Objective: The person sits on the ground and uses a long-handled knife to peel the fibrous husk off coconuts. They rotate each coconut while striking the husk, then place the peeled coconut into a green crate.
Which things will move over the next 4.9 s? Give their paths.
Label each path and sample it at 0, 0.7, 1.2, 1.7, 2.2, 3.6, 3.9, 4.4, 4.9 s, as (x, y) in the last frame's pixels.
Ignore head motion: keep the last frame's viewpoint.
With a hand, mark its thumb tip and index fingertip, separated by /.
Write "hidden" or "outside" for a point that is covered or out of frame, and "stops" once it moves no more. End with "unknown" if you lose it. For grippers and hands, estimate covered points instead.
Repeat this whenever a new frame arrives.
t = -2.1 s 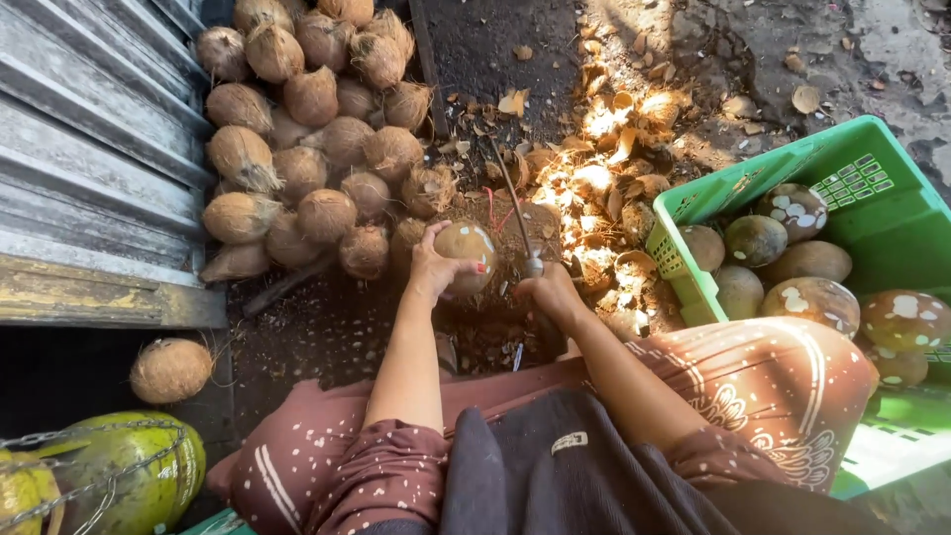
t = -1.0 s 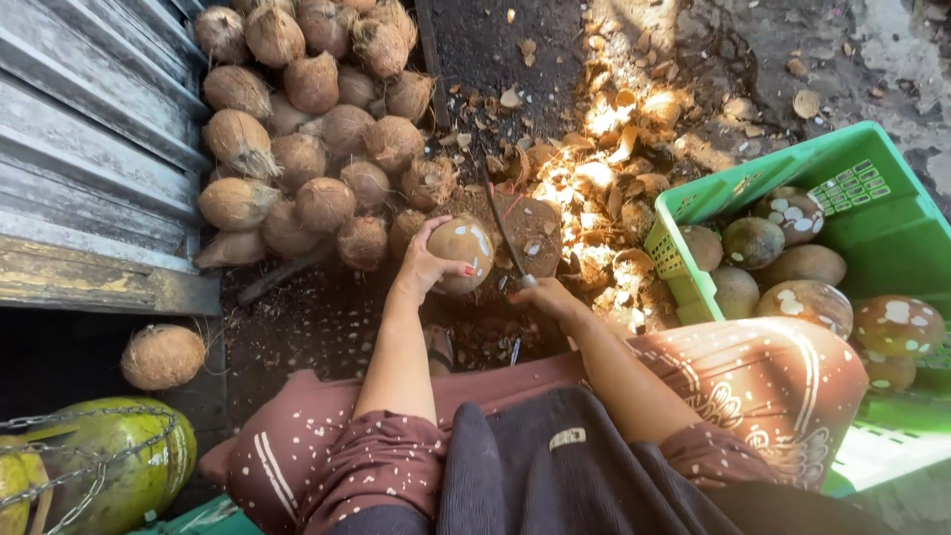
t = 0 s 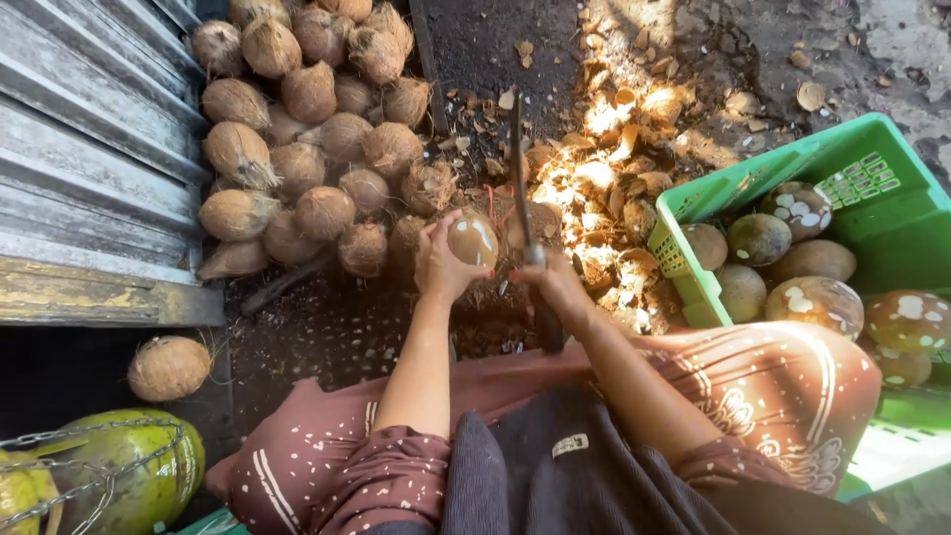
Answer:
peeled coconut with white patches: (467, 244) (462, 240) (446, 249) (469, 254) stops
long-handled curved knife: (529, 232) (536, 217) (532, 253) (514, 253) (504, 266) (523, 241) (507, 267) (533, 226) (506, 276)
left hand: (488, 275)/(460, 215) (497, 263)/(436, 212) (471, 279)/(422, 218) (495, 280)/(451, 221) (487, 280)/(453, 227) (494, 270)/(434, 232) (476, 251)/(433, 233) (493, 264)/(438, 226) (497, 283)/(461, 215)
right hand: (513, 275)/(518, 275) (507, 263)/(522, 256) (527, 303)/(535, 294) (508, 300)/(513, 285) (496, 313)/(504, 307) (502, 285)/(509, 276) (499, 309)/(505, 309) (508, 276)/(519, 265) (499, 318)/(506, 314)

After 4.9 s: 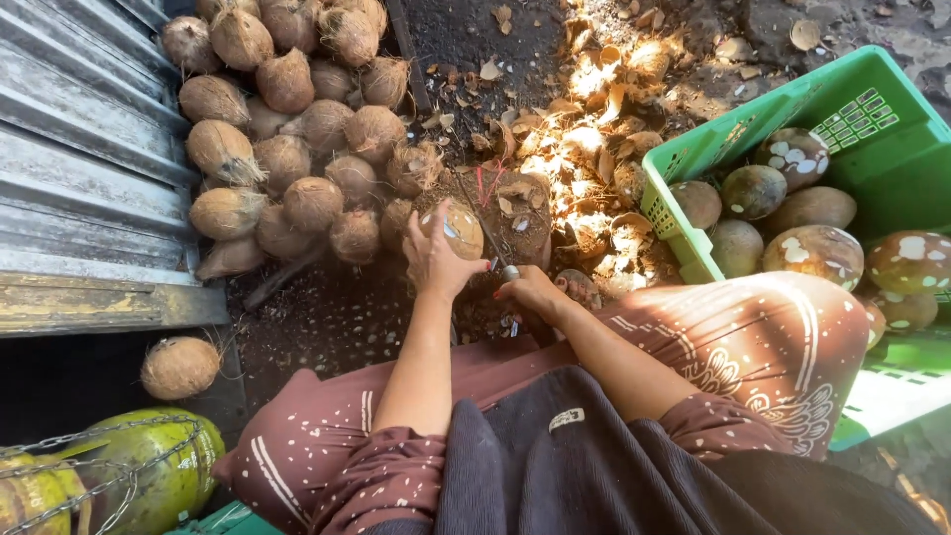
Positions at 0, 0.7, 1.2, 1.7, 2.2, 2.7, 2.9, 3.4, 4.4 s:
long-handled curved knife: (499, 256) (506, 261) (506, 259) (507, 257) (510, 257) (514, 242) (517, 245) (505, 236) (504, 233)
left hand: (489, 263)/(447, 198) (470, 242)/(422, 201) (466, 224)/(414, 203) (463, 231)/(417, 203) (484, 244)/(434, 200) (476, 257)/(443, 197) (474, 254)/(441, 192) (482, 262)/(456, 198) (477, 261)/(446, 203)
right hand: (495, 298)/(503, 293) (499, 303)/(510, 294) (502, 298)/(510, 291) (499, 298)/(508, 291) (502, 300)/(509, 294) (508, 284)/(513, 285) (510, 281)/(518, 281) (492, 262)/(496, 259) (490, 275)/(501, 269)

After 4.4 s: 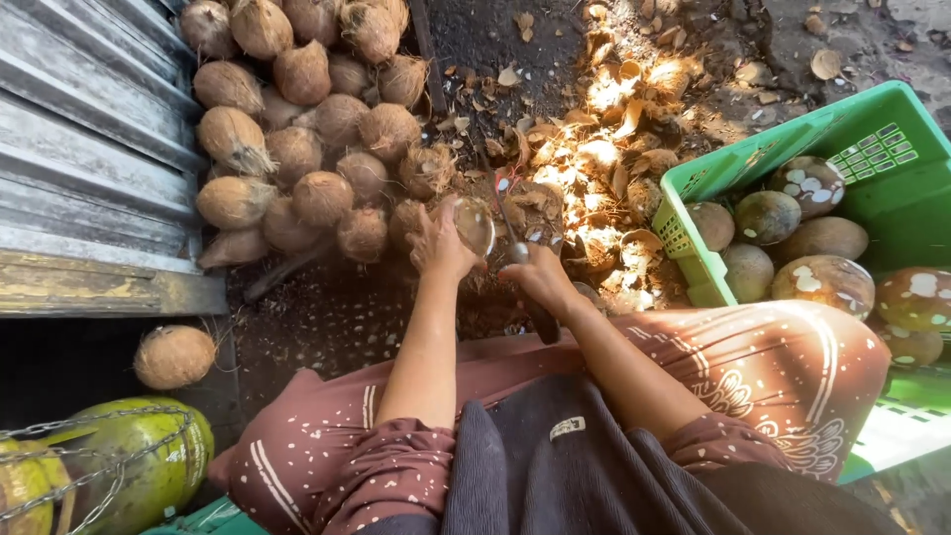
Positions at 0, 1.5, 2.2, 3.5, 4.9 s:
peeled coconut with white patches: (467, 229) (472, 234) (467, 242) (451, 243) (738, 188)
long-handled curved knife: (513, 236) (522, 253) (527, 260) (525, 246) (526, 255)
left hand: (483, 262)/(456, 202) (500, 264)/(461, 203) (495, 267)/(447, 203) (470, 252)/(431, 212) (663, 210)/(640, 184)
right hand: (496, 277)/(507, 271) (515, 297)/(520, 295) (513, 303)/(523, 295) (513, 290)/(519, 287) (722, 201)/(760, 167)

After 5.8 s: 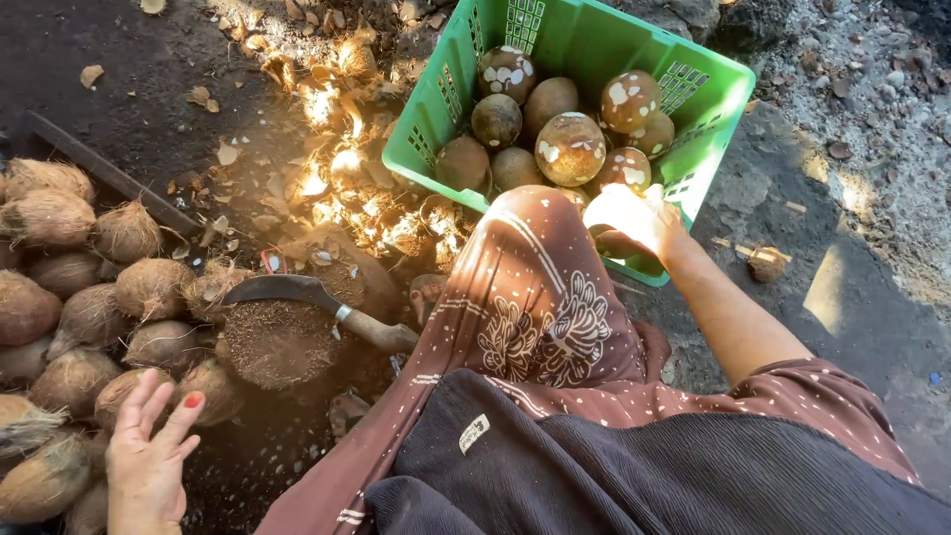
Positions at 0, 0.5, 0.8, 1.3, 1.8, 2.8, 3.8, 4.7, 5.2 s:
peeled coconut with white patches: (620, 223) (587, 123) (387, 164) (207, 385) (197, 364) (226, 338) (493, 114) (497, 150) (497, 150)
left hand: (199, 398)/(155, 371) (228, 379)/(176, 346) (274, 364)/(241, 319) (133, 388)/(186, 331) (112, 402)/(191, 345) (229, 361)/(211, 331) (267, 354)/(222, 331) (303, 359)/(263, 321) outside
right hand: (598, 215)/(610, 193) (588, 152)/(594, 73) (424, 196)/(355, 108) (264, 410)/(126, 353) (266, 357)/(204, 295) (260, 395)/(193, 287) (496, 149)/(500, 58) (510, 168)/(514, 105) unknown

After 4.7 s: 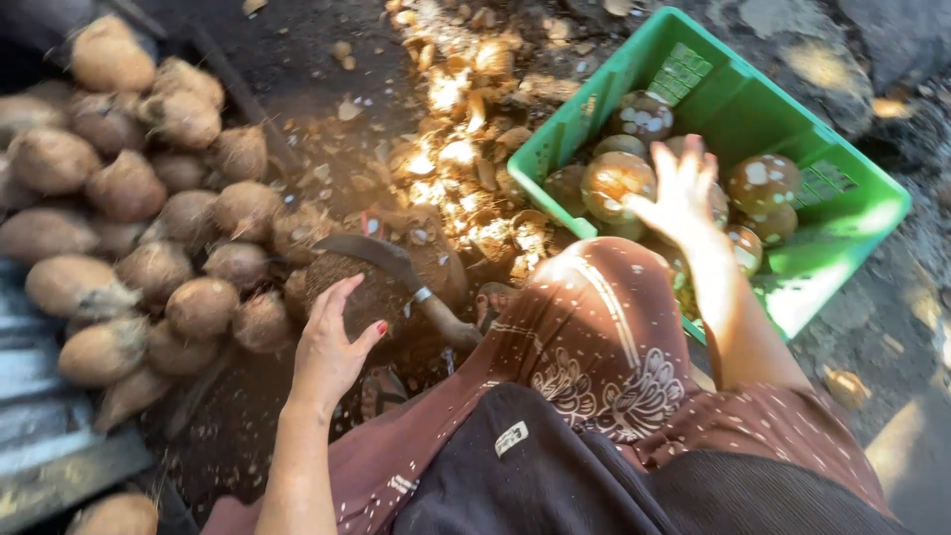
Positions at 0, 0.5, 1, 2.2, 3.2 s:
long-handled curved knife: (410, 279) (410, 279) (410, 279) (421, 263) (410, 285)
left hand: (385, 325)/(360, 277) (191, 487)/(119, 442) (225, 532)/(273, 489) (229, 261)/(176, 206) unknown

